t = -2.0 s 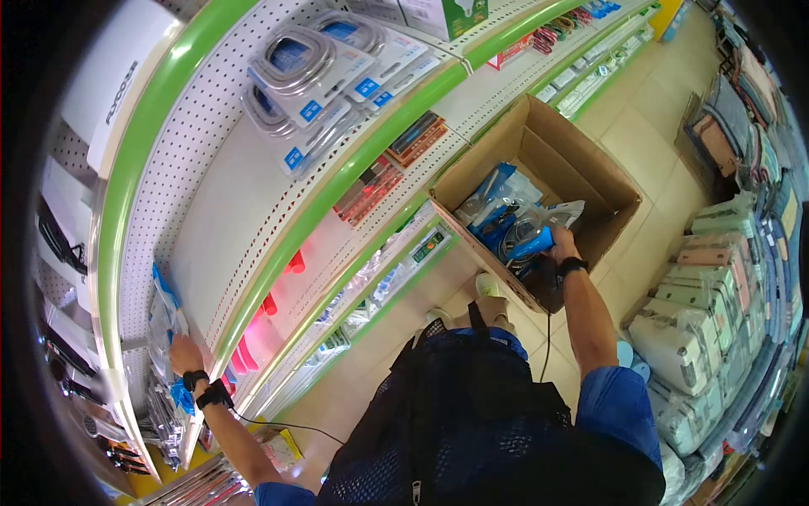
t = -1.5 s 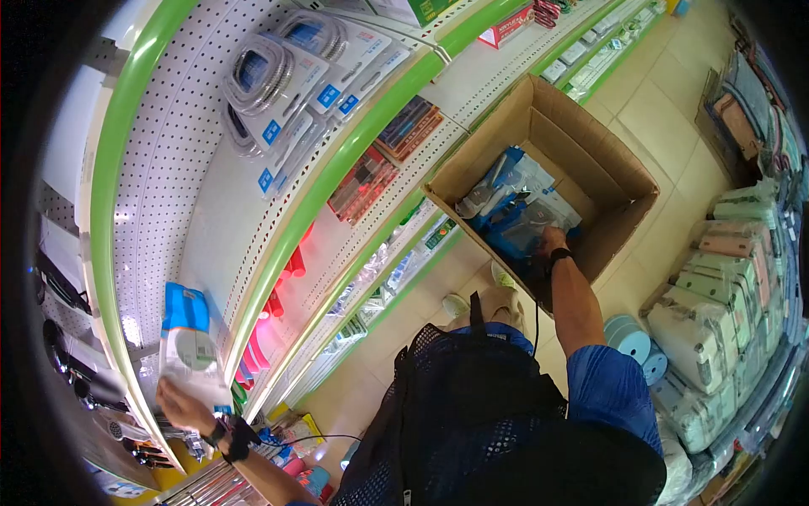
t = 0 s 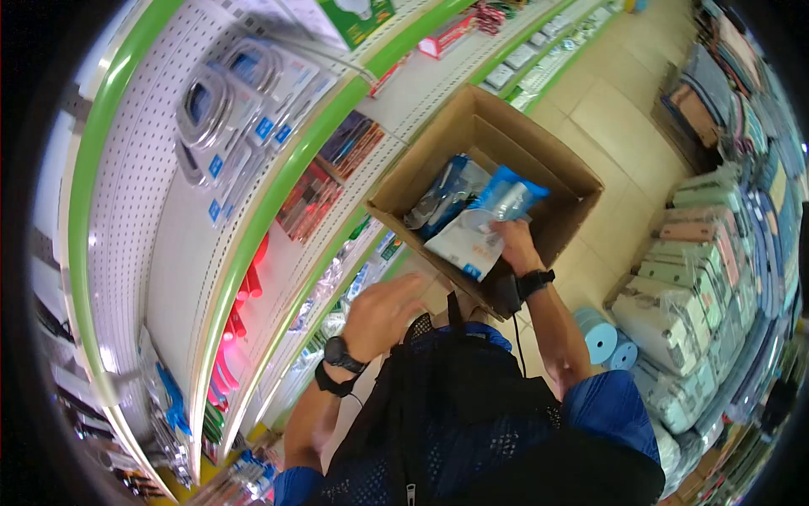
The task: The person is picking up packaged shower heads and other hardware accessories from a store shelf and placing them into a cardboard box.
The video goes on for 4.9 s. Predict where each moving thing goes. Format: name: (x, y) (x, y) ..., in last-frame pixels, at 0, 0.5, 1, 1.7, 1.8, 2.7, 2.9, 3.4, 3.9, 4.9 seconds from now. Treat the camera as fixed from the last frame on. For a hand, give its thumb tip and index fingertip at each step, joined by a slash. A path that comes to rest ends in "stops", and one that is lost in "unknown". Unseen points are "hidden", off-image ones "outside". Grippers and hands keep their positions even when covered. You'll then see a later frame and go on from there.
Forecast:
blue and white shower head package: (487, 224) (480, 233) (448, 220) hidden hidden hidden hidden hidden hidden hidden
blue shower head and hose package: (164, 386) (164, 386) (164, 386) (161, 374) (159, 376) (196, 362) (206, 361) (288, 357) (420, 311) (487, 235)
pair of blue shower head packages: hidden hidden (166, 399) (166, 399) (166, 399) (166, 399) (166, 399) (165, 397) (165, 393) (230, 407)
left hand: (410, 312)/(408, 291) (329, 375)/(322, 362) (189, 403)/(182, 399) (178, 400)/(165, 392) (174, 398)/(165, 393) (218, 426)/(202, 425) (174, 415)/(162, 420) (174, 409)/(170, 415) (173, 402)/(166, 395) (233, 437)/(238, 409)
right hand: (496, 233)/(494, 226) (482, 248)/(485, 242) (456, 217)/(454, 214) (354, 300)/(355, 297) (320, 320)/(321, 314) (212, 391)/(212, 378) (226, 393)/(221, 374) (312, 391)/(300, 370) (432, 350)/(436, 336) (498, 237)/(495, 231)

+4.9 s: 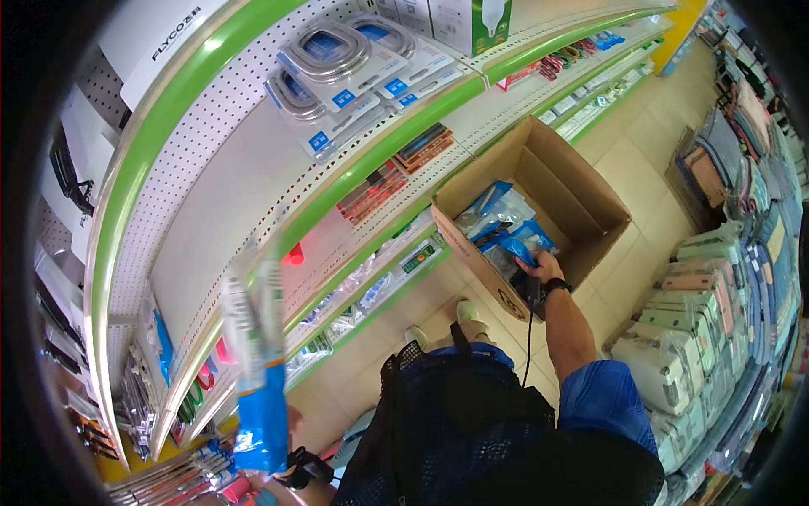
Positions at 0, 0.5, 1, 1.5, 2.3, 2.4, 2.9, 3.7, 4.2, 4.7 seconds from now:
blue shower head and hose package: (521, 250) (545, 241) hidden hidden hidden hidden hidden hidden hidden hidden
pair of blue shower head packages: (258, 367) (451, 267) (533, 271) (536, 259) (520, 240) (519, 239) (509, 232) stops
blue and clear shower head package: (158, 335) (158, 335) (158, 335) (158, 335) (158, 335) (158, 335) (158, 335) (161, 330) (164, 335) (169, 347)
left hand: (256, 401)/(267, 371) (426, 312)/(406, 280) (498, 306)/(476, 268) (470, 288)/(474, 280) (356, 347)/(362, 342) (345, 357)/(352, 351) (319, 373)/(326, 366) (166, 342)/(162, 357) (159, 337)/(163, 349) (168, 362)/(165, 352)
right hand: (531, 253)/(529, 248) (525, 239)/(502, 252) (525, 270)/(515, 251) (533, 268)/(525, 248) (532, 264)/(537, 256) (532, 262)/(535, 254) (527, 227)/(518, 233) (531, 244)/(526, 245) (527, 265)/(521, 266) (466, 259)/(462, 259)

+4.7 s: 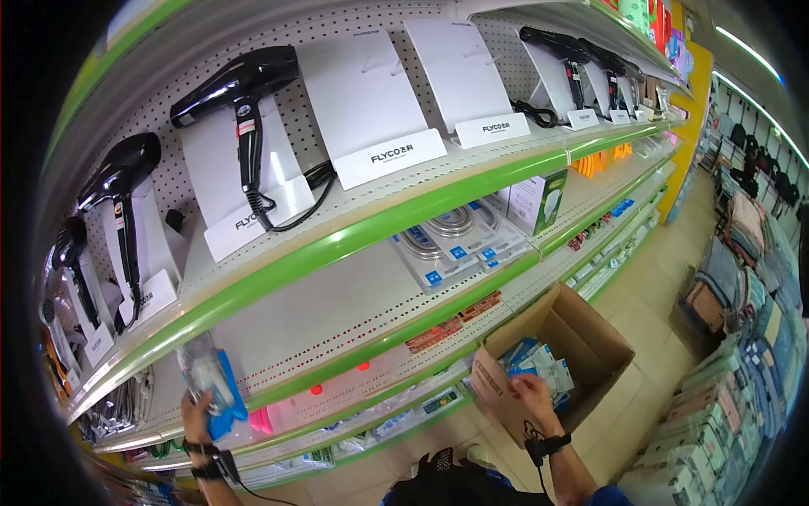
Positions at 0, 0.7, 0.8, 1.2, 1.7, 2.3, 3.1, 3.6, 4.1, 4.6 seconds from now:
blue and clear shower head package: (211, 383) (483, 385) (507, 388) (564, 387) (549, 386) (542, 377) stops
left hand: (209, 394)/(205, 385) (468, 417)/(460, 401) (479, 416)/(480, 403) (399, 454)/(400, 460) outside outside outside outside outside (347, 501)/(347, 501)
right hand: (515, 381)/(510, 383) (491, 406)/(483, 392) (518, 400)/(510, 388) (570, 391)/(567, 386) (561, 406)/(561, 399) (547, 403)/(553, 399) (521, 326)/(535, 309) (451, 252)/(469, 221) (443, 247)/(451, 216) (439, 235)/(451, 221)

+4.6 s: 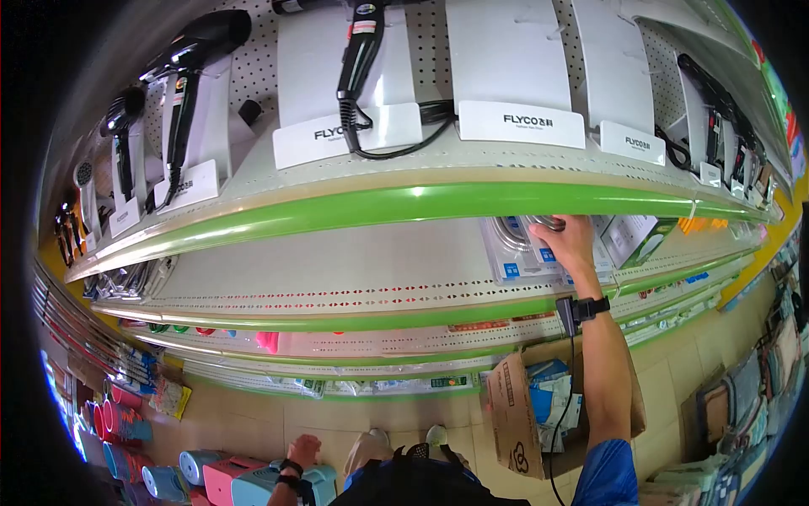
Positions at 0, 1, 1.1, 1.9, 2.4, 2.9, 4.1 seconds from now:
coiled metal hose in blister pack: (551, 234) (278, 262) (260, 261) (253, 266) (228, 258) (195, 262) (183, 270)
coiled metal hose in blister pack: (511, 243) (511, 243) (511, 243) (505, 245) (511, 230) (427, 232) (229, 267)
left hand: (317, 444)/(317, 444) (256, 346)/(245, 325) (253, 338)/(243, 315) (261, 288)/(249, 265) (230, 285)/(224, 273) (200, 279)/(194, 272) (187, 296)/(171, 277)
right hand: (535, 229)/(552, 219) (275, 292)/(291, 272) (261, 290)/(273, 270) (481, 245)/(496, 211) (496, 244)/(518, 239) (406, 246)/(424, 232) (227, 289)/(234, 270)

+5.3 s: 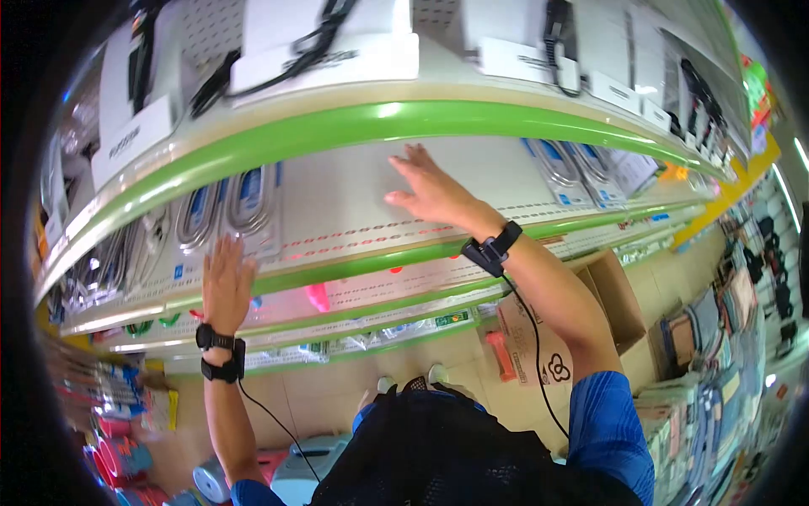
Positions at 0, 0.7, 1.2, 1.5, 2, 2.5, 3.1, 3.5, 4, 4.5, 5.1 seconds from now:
coiled metal hose in blister pack: (559, 168) (556, 171) (472, 175) (460, 176) (383, 178) (200, 229) (192, 225) stops
coiled metal hose in blister pack: (597, 171) (597, 171) (597, 171) (597, 171) (597, 171) (597, 171) (597, 171) (593, 175) (596, 179) (497, 144) (248, 194)
left hand: (245, 265)/(232, 237) (261, 259)/(246, 247) (441, 219)/(425, 179) (475, 208)/(462, 179) (354, 197)/(347, 177) (197, 244)/(191, 220) (199, 257)/(166, 239) (198, 271)/(166, 250) (208, 272)/(169, 252) (218, 267)/(168, 251) (211, 271)/(165, 256)
right hand: (391, 197)/(395, 155) (547, 182)/(556, 172) (493, 204)/(490, 182) (519, 199)/(520, 186) (506, 195)/(506, 188) (505, 194)/(507, 189) (512, 194)/(515, 189) (596, 171)/(599, 156) (601, 184)/(599, 167) (513, 163)/(508, 143) (255, 213)/(253, 192)

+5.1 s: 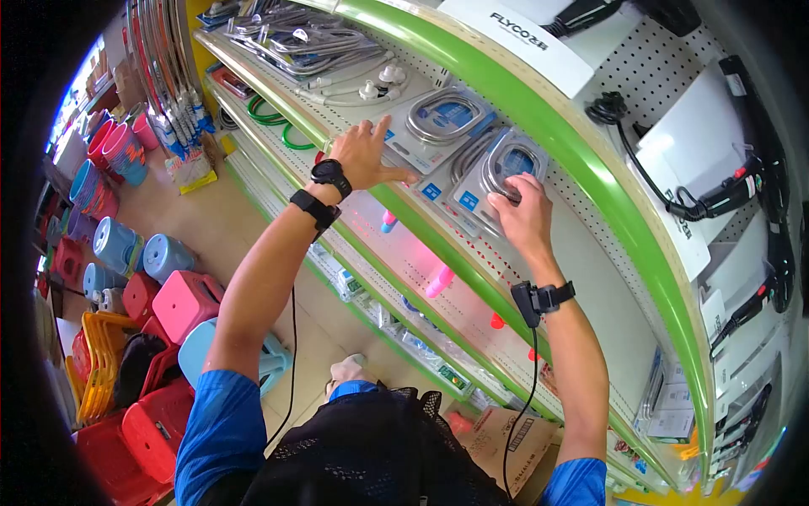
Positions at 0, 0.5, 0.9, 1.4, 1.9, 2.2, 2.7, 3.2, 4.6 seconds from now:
coiled metal hose in blister pack: (506, 177) (488, 167) (489, 182) stops
coiled metal hose in blister pack: (652, 386) (652, 386) (652, 386) (656, 398) (653, 404) (647, 382) (636, 350) (636, 344) (486, 158)
left hand: (412, 180)/(386, 117) (409, 175)/(382, 113) (406, 182)/(402, 115) (402, 176)/(399, 115) (443, 228)/(455, 166) (539, 309)/(564, 263) (592, 340)/(608, 310) (593, 329)/(599, 309) (442, 199)/(472, 137)
right hand: (496, 195)/(510, 181) (468, 189)/(483, 168) (552, 250)/(575, 219) (649, 393)/(654, 400) (647, 402)/(646, 403) (630, 383)/(634, 377) (610, 358)/(614, 346) (607, 367)/(608, 361) (601, 359)/(603, 353)

